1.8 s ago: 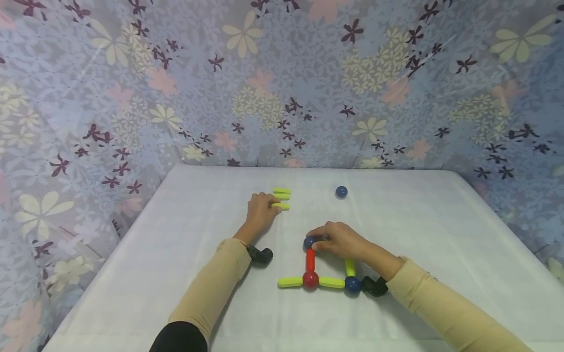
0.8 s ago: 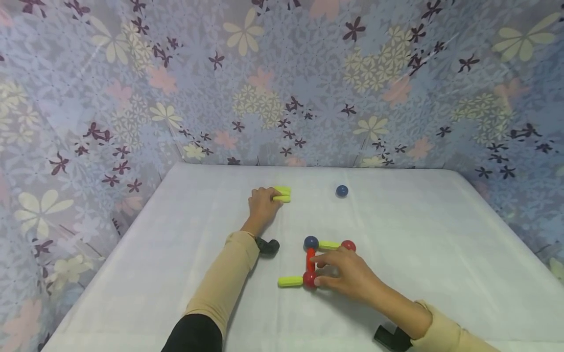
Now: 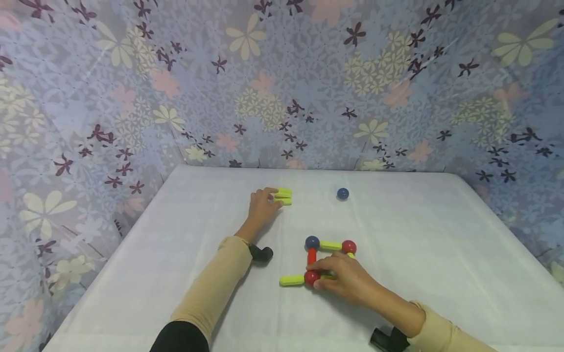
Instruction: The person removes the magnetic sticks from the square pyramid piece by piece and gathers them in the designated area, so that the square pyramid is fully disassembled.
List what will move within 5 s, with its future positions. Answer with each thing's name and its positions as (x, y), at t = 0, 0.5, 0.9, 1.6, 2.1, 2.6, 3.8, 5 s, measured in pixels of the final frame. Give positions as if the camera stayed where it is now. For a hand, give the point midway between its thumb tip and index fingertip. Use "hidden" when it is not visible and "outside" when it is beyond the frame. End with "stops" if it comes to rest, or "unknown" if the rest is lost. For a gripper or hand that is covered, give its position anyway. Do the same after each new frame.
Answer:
yellow-green magnetic stick: (292, 281) (292, 281) (292, 279) (286, 271) (278, 222) (281, 205) stops
left hand: (288, 198) (301, 264) (301, 279) (296, 270) (287, 222) (289, 205) (288, 203) (318, 278)
right hand: (318, 277) (318, 276) (318, 276) (317, 276) (317, 276) (317, 279) (341, 282) (335, 278)

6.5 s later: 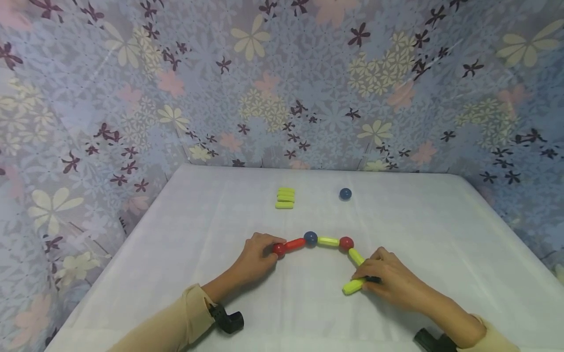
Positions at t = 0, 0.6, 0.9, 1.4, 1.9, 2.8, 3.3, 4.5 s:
red magnetic ball: (279, 249) (278, 246) (284, 257) (287, 258) (287, 254) (281, 238) (306, 195) (306, 197)
red magnetic stick: (295, 244) (295, 243) (302, 252) (306, 256) (305, 254) (308, 255) stops
blue magnetic ball: (310, 239) (312, 239) (318, 246) (323, 253) (322, 254) (325, 253) stops
yellow-green magnetic stick: (328, 242) (330, 242) hidden hidden hidden hidden hidden (341, 254)
red magnetic ball: (346, 243) (347, 244) (353, 247) (362, 251) (364, 253) (364, 253) (364, 253) hidden
yellow-green magnetic stick: (356, 257) (366, 259) (371, 261) (380, 262) (383, 265) (383, 265) (383, 265) hidden
blue magnetic ball: (372, 280) (392, 277) (402, 275) stops
yellow-green magnetic stick: (353, 286) (381, 292) stops
left hand: (288, 249) (293, 246) (300, 256) (302, 257) (301, 254) (294, 236) (314, 193) (314, 192)
right hand: (363, 283) (344, 259) (320, 246) (321, 254) (317, 257) (320, 256) (322, 257) (334, 254)

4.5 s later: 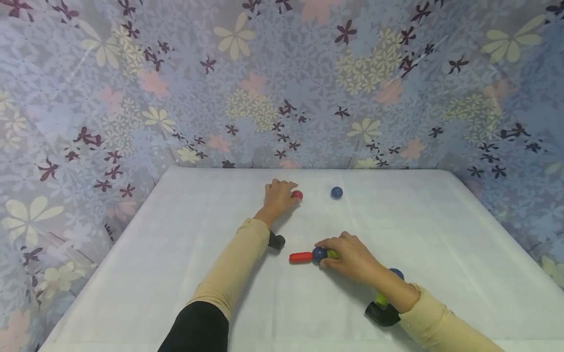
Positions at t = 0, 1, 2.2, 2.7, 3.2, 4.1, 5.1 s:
red magnetic stick: (300, 258) (301, 254) (245, 213) (248, 192) stops
blue magnetic ball: (319, 255) (319, 255) (318, 255) (319, 255) (319, 258) (306, 258) (289, 258)
yellow-green magnetic stick: (332, 254) (332, 253) (331, 253) (332, 253) (336, 255) (325, 257) (312, 261)
red magnetic ball: hidden hidden hidden hidden hidden (342, 253) (329, 257)
yellow-green magnetic stick: (382, 299) (382, 299) (382, 299) (382, 299) (382, 299) (375, 293) (366, 299)
left hand: (305, 192) (304, 253) (252, 214) (253, 192) (254, 192) (268, 209) (302, 257)
right hand: (325, 254) (325, 254) (325, 255) (325, 254) (340, 248) (336, 256) (323, 260)

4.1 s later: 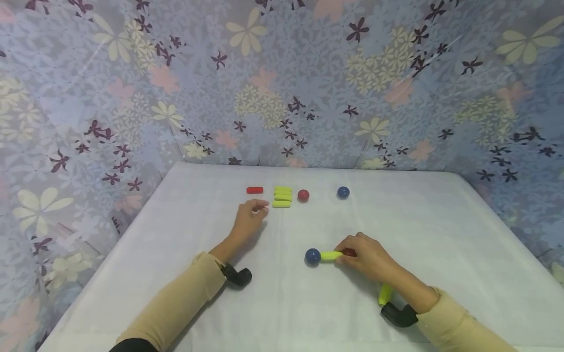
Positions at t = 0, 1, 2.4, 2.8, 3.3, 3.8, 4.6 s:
blue magnetic ball: (313, 257) (296, 256) (320, 194) (320, 199) stops
yellow-green magnetic stick: (331, 256) (319, 260) (322, 260) (321, 260) (321, 261) (320, 262) (321, 257)
red magnetic ball: (349, 253) (336, 257) stops
yellow-green magnetic stick: (386, 294) (372, 300) stops
left hand: (275, 207) (308, 255) (328, 193) (329, 193) (309, 235) (287, 251) (326, 256)
right hand: (343, 256) (330, 259) (332, 260) (332, 260) (331, 259) (342, 259) (343, 259)

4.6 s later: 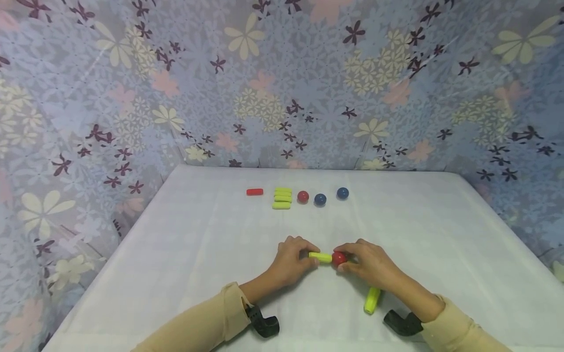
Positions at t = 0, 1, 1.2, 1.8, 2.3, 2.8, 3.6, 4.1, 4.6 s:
yellow-green magnetic stick: (321, 257) (256, 213) (254, 204) (254, 197) stops
red magnetic ball: (339, 258) (338, 258) (338, 259) (338, 260) (327, 263) (311, 263) (311, 262) (305, 257) (318, 232)
yellow-green magnetic stick: hidden hidden hidden (354, 267) (347, 266) (329, 261) stops
blue magnetic ball: hidden hidden hidden hidden (364, 268) (346, 261) stops
yellow-green magnetic stick: (373, 299) (373, 299) (373, 299) (373, 299) (368, 294) (353, 284) stops
left hand: (326, 257) (262, 213) (260, 202) (260, 196) (260, 196) (259, 195) (326, 263) (319, 257) (329, 231)
right hand: (343, 259) (343, 259) (343, 259) (352, 261) (356, 269) (339, 262) stops

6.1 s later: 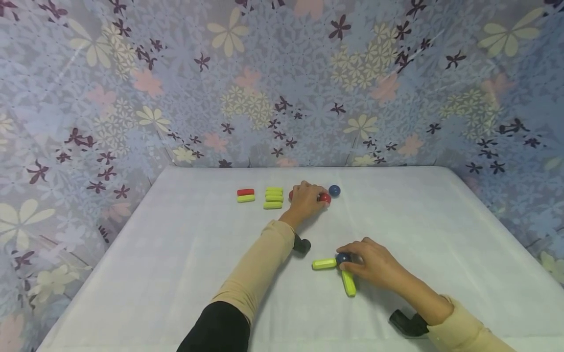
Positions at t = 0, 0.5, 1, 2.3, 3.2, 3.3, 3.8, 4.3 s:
yellow-green magnetic stick: (324, 264) (325, 263) (324, 262) (247, 211) (244, 200) stops
yellow-green magnetic stick: (348, 282) (349, 282) (348, 282) (347, 283) (347, 282) (347, 282) (323, 265) (323, 264)
left hand: (334, 196) (324, 224) (330, 261) (252, 209) (249, 199) (249, 198) (249, 199) (288, 223)

